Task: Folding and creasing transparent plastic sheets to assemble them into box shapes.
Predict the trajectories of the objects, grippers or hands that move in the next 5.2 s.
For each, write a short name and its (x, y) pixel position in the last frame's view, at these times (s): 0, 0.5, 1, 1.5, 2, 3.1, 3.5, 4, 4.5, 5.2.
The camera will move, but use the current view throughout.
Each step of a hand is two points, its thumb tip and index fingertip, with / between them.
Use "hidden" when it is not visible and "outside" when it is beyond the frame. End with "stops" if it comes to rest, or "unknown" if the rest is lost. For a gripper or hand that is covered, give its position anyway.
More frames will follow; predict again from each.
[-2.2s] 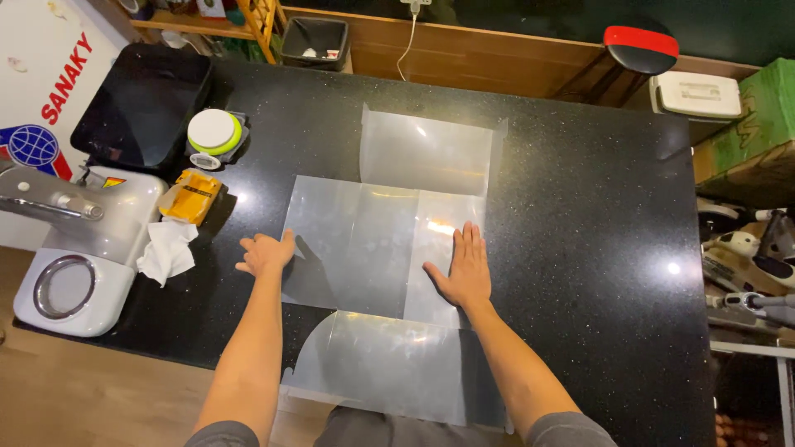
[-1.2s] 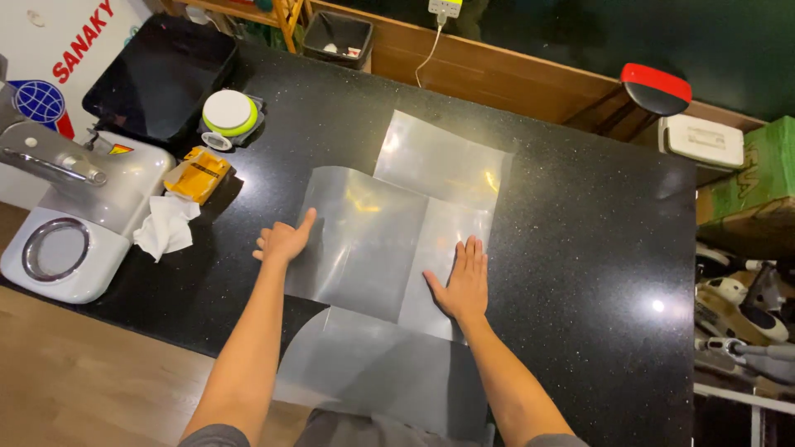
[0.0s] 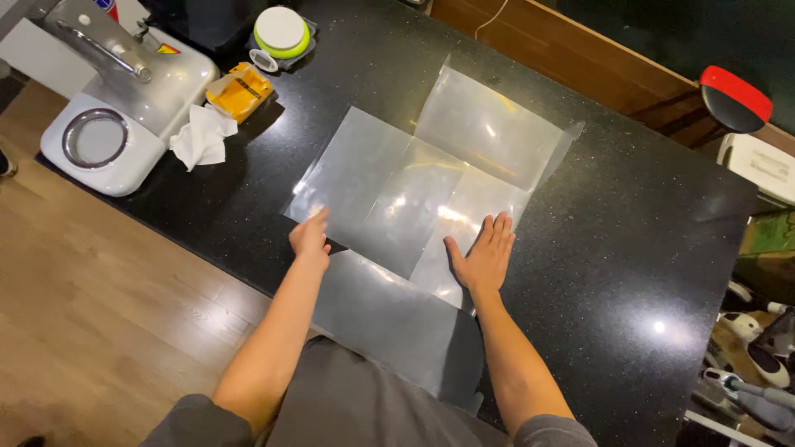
transparent plastic box sheet: (437, 225) (436, 227) (443, 227) (440, 226) (443, 226) (445, 222) (447, 221) (450, 191) (453, 183) (457, 176)
left hand: (325, 212)/(313, 226) (355, 238)/(337, 194) (415, 211)/(406, 165) (413, 228)/(411, 152) (418, 215)/(407, 174) (395, 232)/(378, 192) (391, 266)/(379, 205) (363, 207)/(359, 202) (338, 261)/(320, 241) (387, 287)/(373, 245)
right hand: (447, 238)/(494, 216) (447, 240)/(492, 217) (449, 243)/(493, 220) (455, 242)/(492, 219) (453, 244)/(492, 221) (465, 256)/(504, 241) (441, 282)/(491, 251) (513, 261)/(513, 266) (486, 319)/(504, 315) (446, 314)/(478, 291)

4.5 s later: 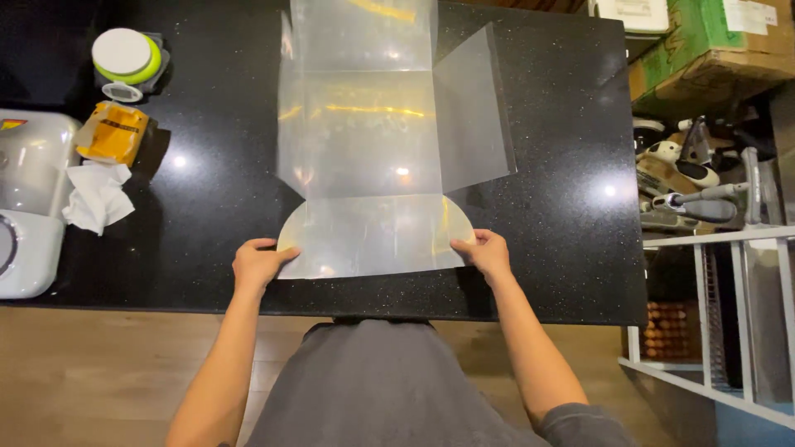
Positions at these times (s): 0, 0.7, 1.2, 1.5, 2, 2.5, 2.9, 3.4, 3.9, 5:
transparent plastic box sheet: (371, 133) (370, 123) (375, 123) (365, 108) (377, 115) (369, 123) (376, 121) (372, 134) stops
left hand: (296, 253)/(272, 242) (353, 255)/(322, 222) (358, 245)/(321, 210) (360, 249)/(316, 192) (310, 237)/(291, 217) (293, 240)/(267, 220) (416, 224)/(413, 208) (465, 184)/(456, 181) (464, 184)/(456, 180) (449, 179)/(441, 176)
right hand: (454, 244)/(469, 234) (417, 255)/(435, 221) (414, 232)/(439, 210) (398, 238)/(430, 190) (450, 230)/(451, 227) (449, 243)/(447, 243) (493, 173)/(499, 169) (472, 172)/(462, 173) (473, 172)/(462, 172) (473, 175)/(472, 179)

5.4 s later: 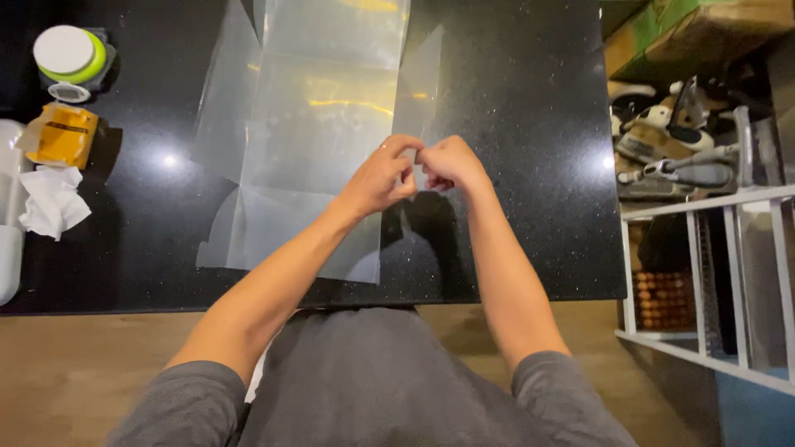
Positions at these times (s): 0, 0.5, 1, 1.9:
left hand: (410, 179)/(400, 175) (395, 156)/(391, 160) (400, 160)/(400, 153) (406, 164)/(414, 154)

